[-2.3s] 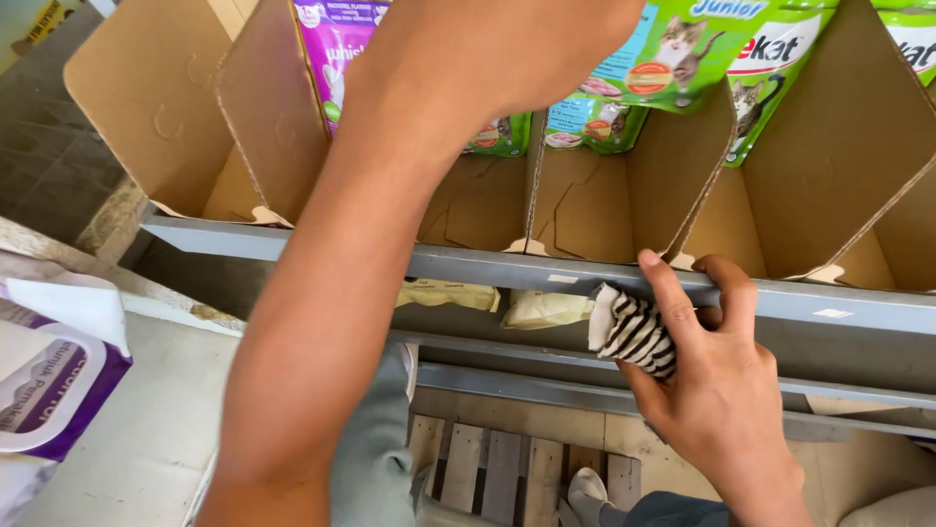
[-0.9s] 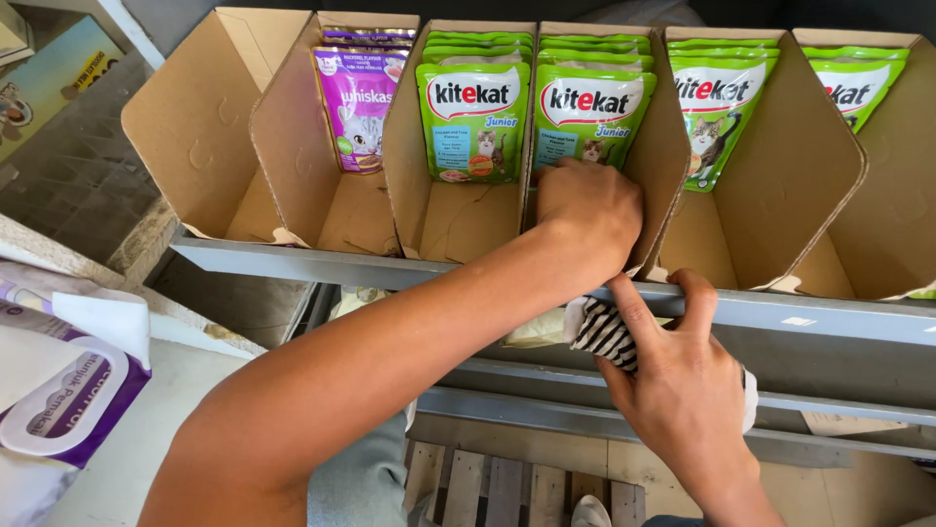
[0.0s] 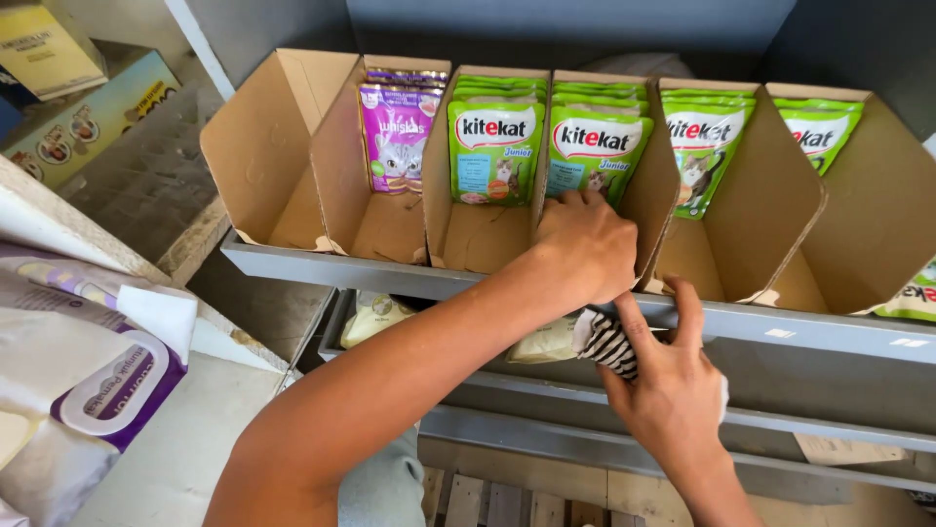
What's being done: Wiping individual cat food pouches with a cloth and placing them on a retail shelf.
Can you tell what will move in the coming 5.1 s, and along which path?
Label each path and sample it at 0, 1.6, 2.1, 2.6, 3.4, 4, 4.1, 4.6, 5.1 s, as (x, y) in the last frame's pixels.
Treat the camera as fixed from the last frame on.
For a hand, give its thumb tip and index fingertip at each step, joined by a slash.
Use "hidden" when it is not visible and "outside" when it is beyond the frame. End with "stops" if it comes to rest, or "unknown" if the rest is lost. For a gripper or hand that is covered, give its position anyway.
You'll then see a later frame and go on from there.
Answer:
black-and-white striped cloth: (605, 341) (668, 432) (668, 424) (767, 389) (676, 305) (655, 320) (642, 328) (747, 327) (774, 378)
purple Whiskas pouch: hidden hidden hidden (679, 252) (681, 247) (682, 243) (688, 255) (695, 295) (696, 286)
right hand: (612, 366)/(622, 291) (620, 440)/(620, 420) (676, 442)/(671, 415) (821, 399)/(795, 371) (600, 339)/(641, 268) (596, 365)/(629, 296) (596, 368)/(621, 303) (682, 365)/(734, 292) (726, 424)/(760, 356)

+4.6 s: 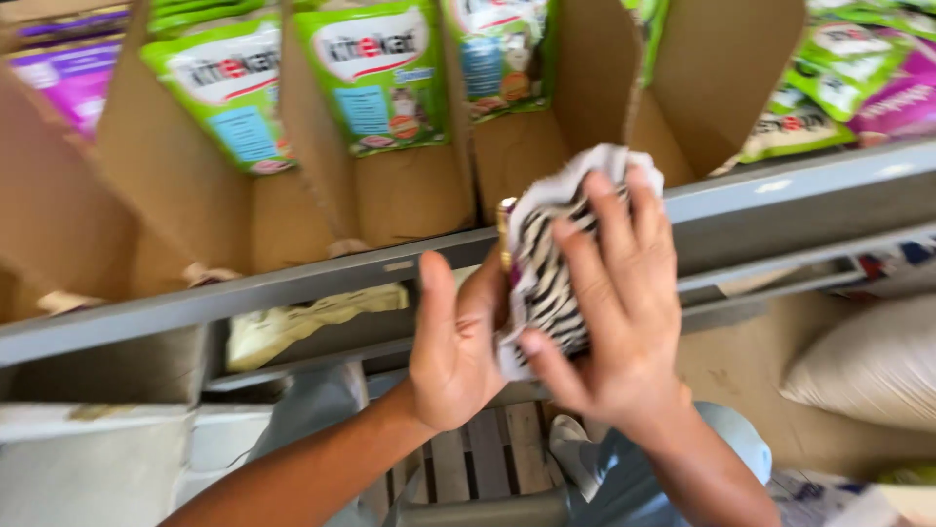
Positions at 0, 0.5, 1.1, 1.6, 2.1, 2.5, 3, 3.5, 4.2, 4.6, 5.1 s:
black-and-white striped cloth: (563, 263) (599, 310) (544, 268) (544, 271) (529, 285) (525, 308) (536, 274) (516, 301) (515, 295) (522, 279) (519, 298)
purple Whiskas pouch: (509, 242) (511, 227) (514, 211) (506, 219) (498, 228) (536, 219) (493, 259) (526, 216) (502, 227) (490, 232) (524, 228)
left hand: (431, 262)/(560, 221) (500, 279)/(631, 260) (448, 242)/(552, 214) (440, 261)/(543, 236) (432, 265)/(541, 236) (407, 273)/(525, 245) (423, 270)/(538, 234) (421, 268)/(515, 257) (428, 281)/(525, 254) (442, 286)/(516, 241) (414, 260)/(523, 225)
right hand: (510, 327)/(543, 228) (562, 376)/(583, 291) (499, 324)/(529, 240) (508, 321)/(521, 261) (489, 342)/(507, 268) (484, 364)/(485, 304) (499, 320)/(516, 237) (483, 357)/(472, 289) (491, 351)/(494, 277) (494, 328)/(505, 242) (505, 331)/(511, 264)

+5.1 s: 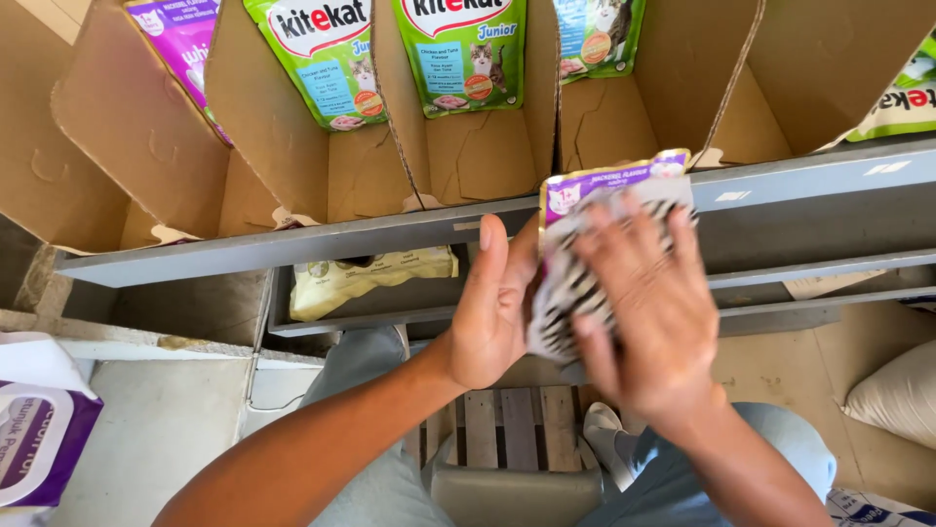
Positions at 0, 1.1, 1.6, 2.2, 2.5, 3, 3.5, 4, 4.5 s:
black-and-white striped cloth: (592, 271) (609, 248) (721, 244) (552, 325) (667, 302) (605, 285) (627, 295) (597, 287) (664, 264)
purple Whiskas pouch: (607, 198) hidden (551, 188) (502, 162) (489, 151) (497, 156) (485, 155) (502, 168) (487, 163)
left hand: (490, 221)/(604, 196) (516, 230)/(618, 220) (468, 178)/(553, 144) (444, 172)/(523, 96) (434, 169)/(512, 75) (452, 177)/(532, 91) (427, 172)/(517, 86) (455, 187)/(538, 119) (438, 179)/(513, 85)
right hand: (574, 303)/(588, 235) (574, 294)/(588, 222) (745, 242)/(776, 152) (535, 372)/(542, 298) (649, 333)/(666, 271) (563, 325)/(577, 259) (635, 311)/(653, 241) (559, 345)/(560, 280) (663, 290)/(682, 217)

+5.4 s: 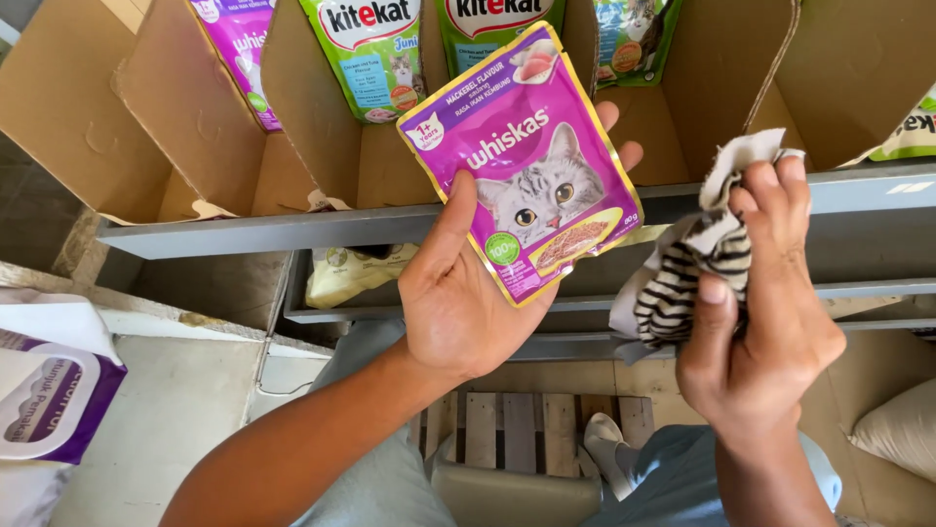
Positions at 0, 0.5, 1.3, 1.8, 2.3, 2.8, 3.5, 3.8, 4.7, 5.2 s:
black-and-white striped cloth: (695, 256) (577, 289) (559, 300) (647, 249) (618, 269) (666, 241) (606, 260) (677, 248) (707, 222) (595, 278)
purple Whiskas pouch: (521, 164) (532, 161) (509, 154) (512, 163) (530, 169) (539, 183) (579, 172) (545, 162) (504, 136) (521, 153)
left hand: (476, 177)/(553, 98) (494, 188)/(547, 135) (469, 185)/(541, 119) (475, 183)/(546, 101) (474, 173)/(572, 118) (457, 170)/(569, 129) (488, 187)/(580, 152) (492, 177)/(552, 137) (447, 164)/(514, 108) (451, 159)/(543, 100)
right hand: (703, 272)/(734, 195) (557, 339)/(552, 281) (563, 335)/(558, 281) (657, 277)/(661, 201) (588, 320)/(584, 259) (642, 295)/(638, 243) (575, 316)/(567, 260) (687, 261)/(717, 184) (694, 255)/(727, 179) (586, 320)/(569, 276)

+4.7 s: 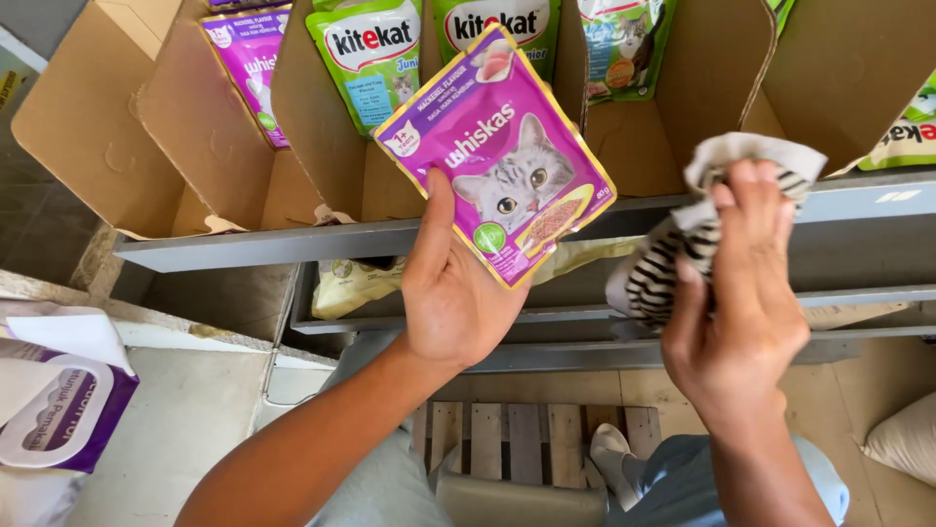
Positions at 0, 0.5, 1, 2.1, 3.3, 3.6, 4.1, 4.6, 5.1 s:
black-and-white striped cloth: (695, 234) (590, 289) (621, 282) (632, 273) (640, 257) (647, 257) (605, 294) (611, 279) (571, 317)
purple Whiskas pouch: (496, 157) (513, 171) (579, 192) hidden (589, 246) (587, 246) (556, 193) (525, 187) (530, 181)
left hand: (442, 184)/(505, 131) (447, 179)/(535, 121) (460, 187)/(601, 174) (530, 259)/(635, 244) (518, 225)/(634, 201) (528, 223)/(637, 203) (488, 209)/(554, 173) (463, 194)/(531, 148) (453, 198)/(516, 148)
right hand: (685, 266)/(711, 193) (583, 330)/(564, 287) (603, 331)/(590, 300) (592, 325)/(604, 258) (623, 296)/(629, 227) (635, 287)/(639, 222) (574, 332)/(571, 270) (589, 325)/(580, 266) (559, 357)/(550, 297)

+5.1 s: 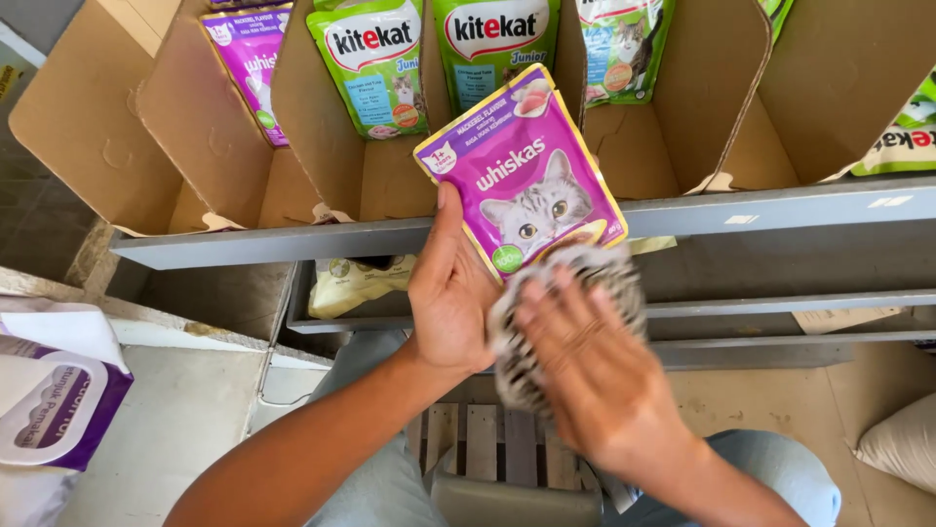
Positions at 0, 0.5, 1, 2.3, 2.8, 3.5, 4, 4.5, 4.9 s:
black-and-white striped cloth: (563, 315) (604, 280) (626, 262) (687, 318) (704, 278) (582, 285) (609, 265) (614, 258) (617, 247)
purple Whiskas pouch: (522, 179) (609, 194) (585, 222) (673, 215) (564, 214) (581, 179) (576, 225) stops
left hand: (446, 195)/(508, 146) (476, 220)/(606, 202) (491, 230)/(635, 207) (578, 255)/(607, 143) (533, 220)/(561, 200) (483, 212)/(589, 194) (508, 241)/(630, 189) (509, 241)/(615, 214) (506, 229)/(620, 199)
right hand: (552, 355)/(542, 294) (567, 314)/(559, 269) (597, 306)/(606, 241) (639, 305)/(695, 252) (762, 273)/(735, 276) (521, 346)/(556, 255) (563, 325)/(604, 235) (557, 323)/(585, 240) (561, 307)/(607, 214)

